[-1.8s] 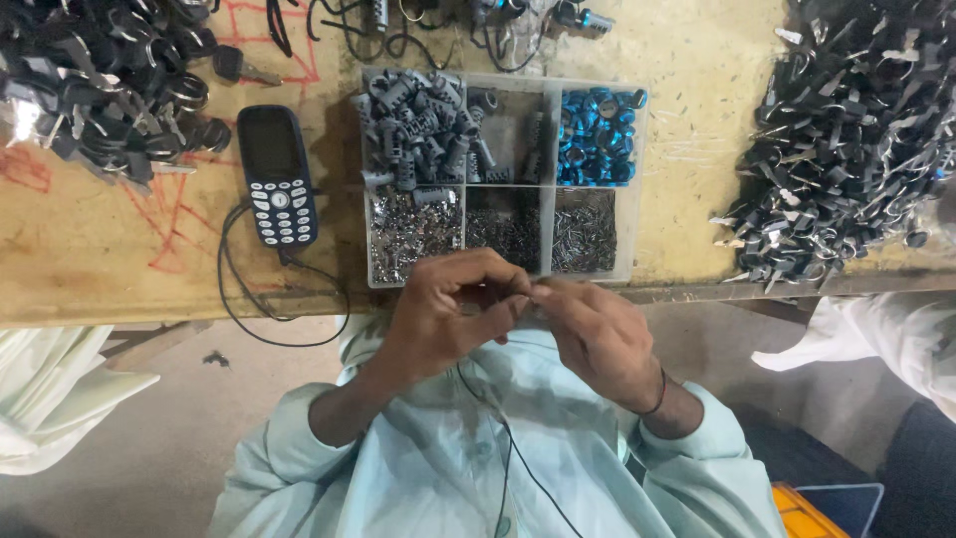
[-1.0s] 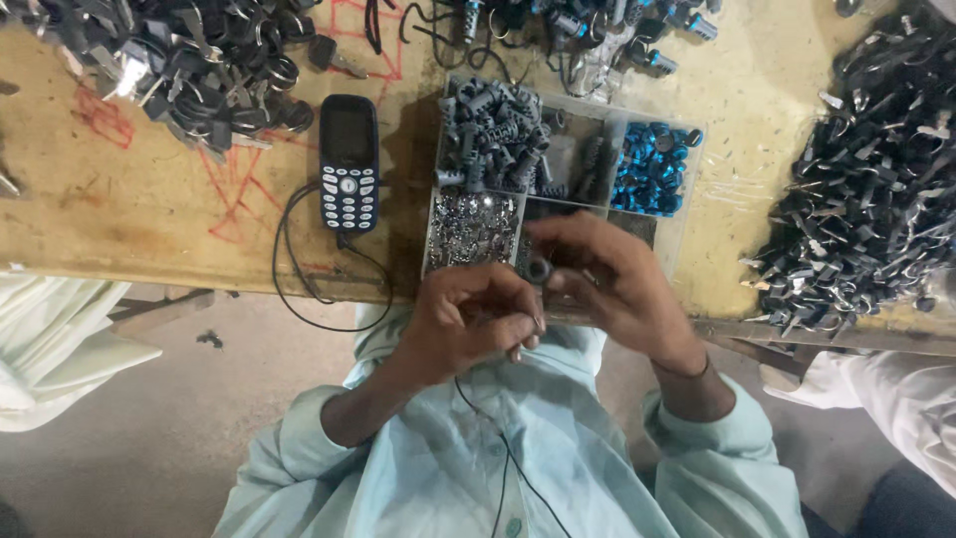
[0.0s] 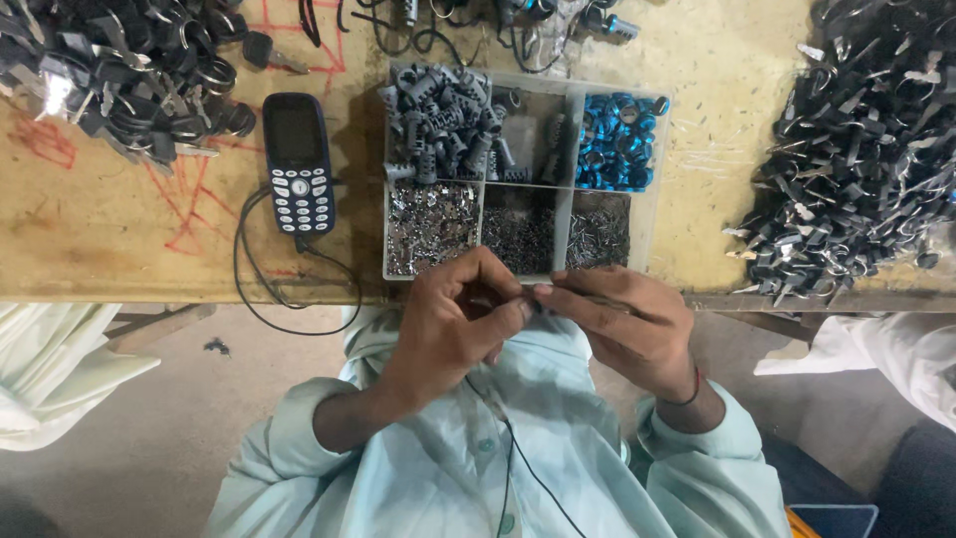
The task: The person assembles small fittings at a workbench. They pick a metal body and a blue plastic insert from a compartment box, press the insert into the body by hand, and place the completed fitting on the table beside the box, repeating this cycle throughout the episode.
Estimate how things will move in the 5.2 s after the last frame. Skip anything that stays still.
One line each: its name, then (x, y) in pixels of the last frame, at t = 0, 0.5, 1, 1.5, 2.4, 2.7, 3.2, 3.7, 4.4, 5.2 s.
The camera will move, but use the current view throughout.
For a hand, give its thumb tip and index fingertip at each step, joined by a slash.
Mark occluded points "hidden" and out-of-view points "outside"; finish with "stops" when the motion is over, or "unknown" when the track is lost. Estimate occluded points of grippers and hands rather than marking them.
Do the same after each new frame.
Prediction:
gray lock cylinder: (535, 297) (498, 332) (530, 350) (555, 390) (510, 362) (502, 328) (528, 344) (526, 358) (767, 253) (690, 205)
blue metal cap: hidden (616, 161) (671, 216) (582, 387) (530, 363) (521, 325) (549, 348) (548, 356) (779, 268) (695, 223)
pair of black-headed keys on a ring: hidden hidden hidden hidden hidden (869, 242) (747, 259) (626, 349) (791, 283) (699, 259)
left hand: (526, 308)/(514, 303) (510, 334)/(515, 318) (555, 357)/(547, 347) (525, 420)/(569, 402) (514, 364)/(540, 346) (512, 333)/(533, 309) (537, 353)/(553, 329) (509, 363)/(550, 333) (507, 347)/(498, 309) (423, 297)/(415, 283)
right hand: (559, 307)/(548, 296) (628, 169)/(639, 160) (701, 209)/(673, 222) (632, 406)/(607, 383) (709, 264)/(732, 247) (834, 224)/(872, 211) (766, 288)/(791, 262) (608, 338)/(617, 323) (741, 279)/(780, 211) (523, 308)/(530, 289)

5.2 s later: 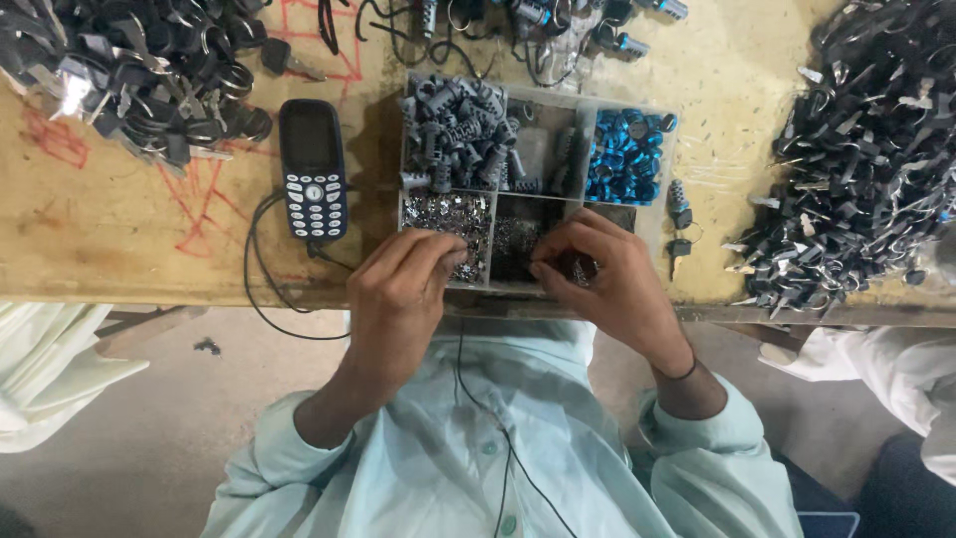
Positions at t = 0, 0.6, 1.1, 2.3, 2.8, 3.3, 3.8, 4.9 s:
left hand: (462, 257)/(457, 245) (471, 253)/(466, 238) (536, 303)/(542, 281) (534, 285)/(534, 281) (542, 287)/(542, 278) (554, 297)/(555, 285) (523, 290)/(529, 284) (542, 311)/(535, 306)
right hand: (539, 272)/(546, 256) (554, 281)/(559, 271) (558, 311)/(561, 301) (602, 258)/(611, 245) (592, 284)/(604, 268) (572, 301)/(587, 289) (571, 216)/(572, 200) (568, 306)/(572, 282)

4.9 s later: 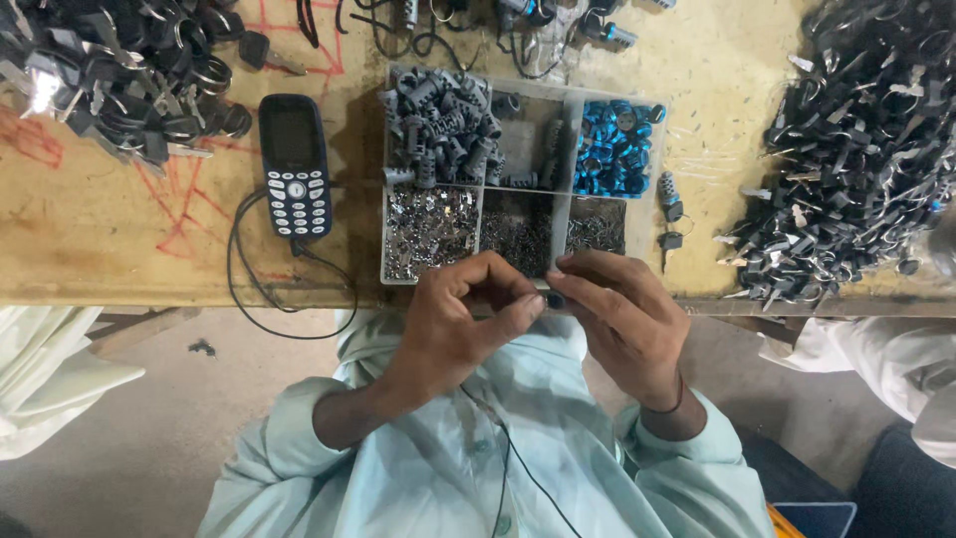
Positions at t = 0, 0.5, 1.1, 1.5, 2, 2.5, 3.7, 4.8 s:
gray lock cylinder: (666, 184) (666, 184) (666, 184) (666, 184) (666, 184) (666, 184) (538, 230) hidden
blue metal cap: (671, 199) (671, 199) (671, 199) (671, 199) (671, 199) (671, 199) (559, 240) hidden
pair of black-headed keys on a ring: (672, 227) (672, 227) (672, 227) (672, 227) (672, 227) (672, 227) (612, 271) (596, 300)
gray lock cylinder: (554, 297) (542, 295) (519, 291) (523, 282) (542, 283) (545, 287) (541, 296) (538, 294)
blue metal cap: hidden hidden hidden (620, 141) (566, 276) (575, 282) (559, 296) (557, 296)
left hand: (533, 308)/(527, 303) (534, 304)/(525, 294) (530, 298)/(534, 283) (532, 288)/(537, 277) (523, 314)/(550, 289) (530, 316)/(537, 303) (532, 304)/(548, 282) (542, 311)/(546, 279)
right hand: (559, 302)/(563, 278) (564, 306)/(547, 286) (631, 140)/(631, 130) (615, 155)/(618, 140) (588, 288)/(574, 264) (582, 289)/(581, 273) (576, 287)/(632, 284) (597, 320)/(632, 308)

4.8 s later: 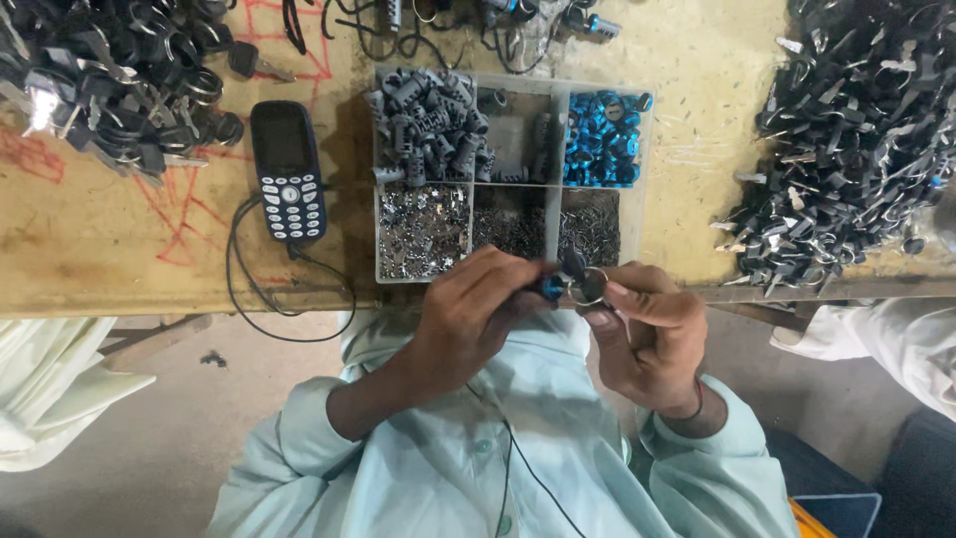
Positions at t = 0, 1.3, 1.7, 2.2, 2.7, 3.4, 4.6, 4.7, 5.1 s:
left hand: (538, 302)/(540, 270) (435, 260)/(427, 255) (432, 263)/(432, 248) (439, 259)/(437, 238) (432, 251)/(432, 226) (475, 267)/(460, 259) (511, 312)/(512, 305) (513, 293)/(512, 290) (520, 280)/(520, 276)
right hand: (594, 310)/(627, 295) (517, 255)/(531, 244) (521, 255)/(525, 237) (557, 246)/(552, 237) (552, 243)/(551, 241) (531, 265)/(531, 263) (555, 307)/(561, 282) (586, 274)/(592, 251) (599, 253)/(599, 241)

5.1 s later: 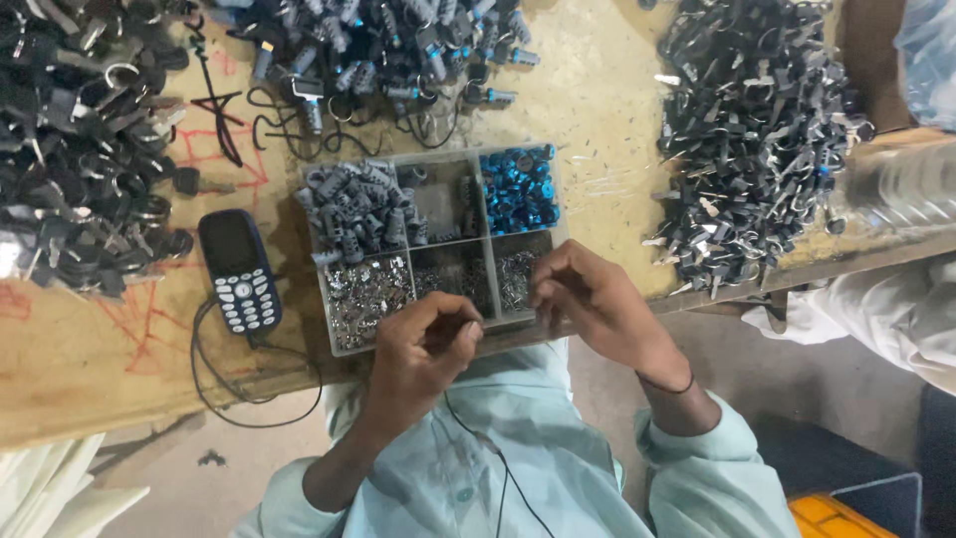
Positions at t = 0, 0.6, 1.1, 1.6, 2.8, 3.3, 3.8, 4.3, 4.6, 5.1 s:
gray lock cylinder: hidden hidden hidden hidden (489, 326) (462, 337) (465, 326) (481, 323) (475, 335) (452, 328)
blue metal cap: hidden hidden hidden hidden hidden hidden (563, 176) (512, 321) (497, 330) (469, 323)
left hand: (473, 327)/(473, 323) (484, 312)/(496, 305) (486, 347)/(492, 340) (454, 318)/(462, 313) (477, 331)/(466, 331) (474, 338)/(472, 320) (478, 327)/(479, 316) (486, 346)/(485, 330) (478, 355)/(481, 337) (466, 335)/(469, 308)
right hand: (538, 289)/(535, 278) (512, 313)/(520, 307) (501, 345)/(504, 332) (468, 224)/(473, 205) (510, 320)/(491, 306) (551, 217)/(551, 205) (573, 175)/(577, 172) (527, 326)/(513, 310) (517, 334)/(508, 304) (651, 210)/(655, 189)

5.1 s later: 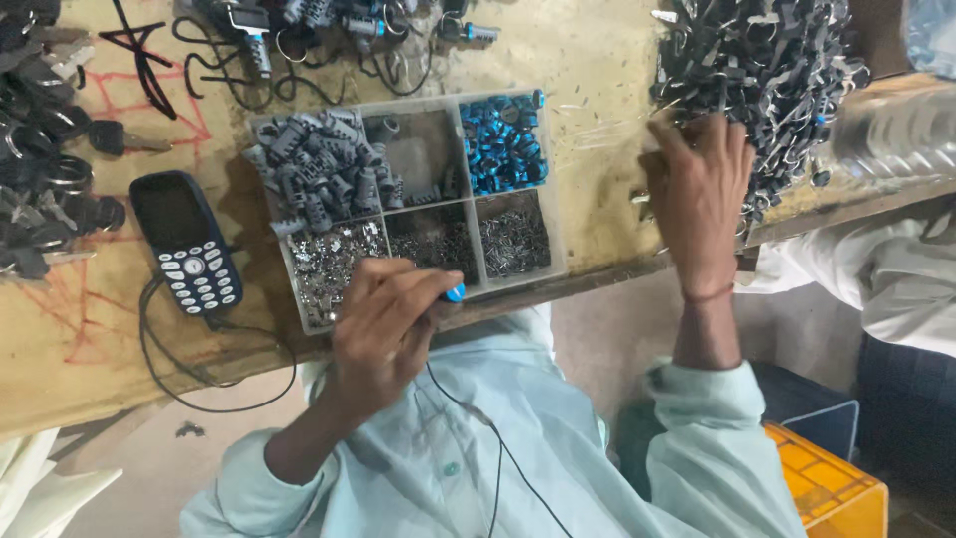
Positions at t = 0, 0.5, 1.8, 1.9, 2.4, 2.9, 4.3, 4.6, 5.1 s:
gray lock cylinder: (436, 297) (459, 300) (456, 311) (447, 312) (532, 330) (520, 321) (559, 163) stops
blue metal cap: (454, 291) (477, 295) (474, 311) (465, 310) (550, 336) (539, 328) (567, 176) stops
pair of black-headed keys on a ring: hidden (625, 224) (653, 142) (700, 137) (550, 267) (540, 268) (574, 210) stops
left hand: (451, 303)/(455, 276) (466, 305)/(473, 276) (461, 315)/(468, 287) (461, 323)/(467, 294) (546, 347)/(561, 321) (531, 341)/(550, 318) (374, 277)/(357, 280) (368, 275)/(352, 274) (366, 282)/(356, 270)
right hand: (641, 164)/(647, 141) (628, 218)/(652, 207) (681, 122)/(686, 135) (706, 132)/(711, 145) (606, 240)/(621, 234) (603, 238)/(606, 224) (544, 209)/(542, 192) (443, 263)/(441, 248) (438, 267)/(442, 252)

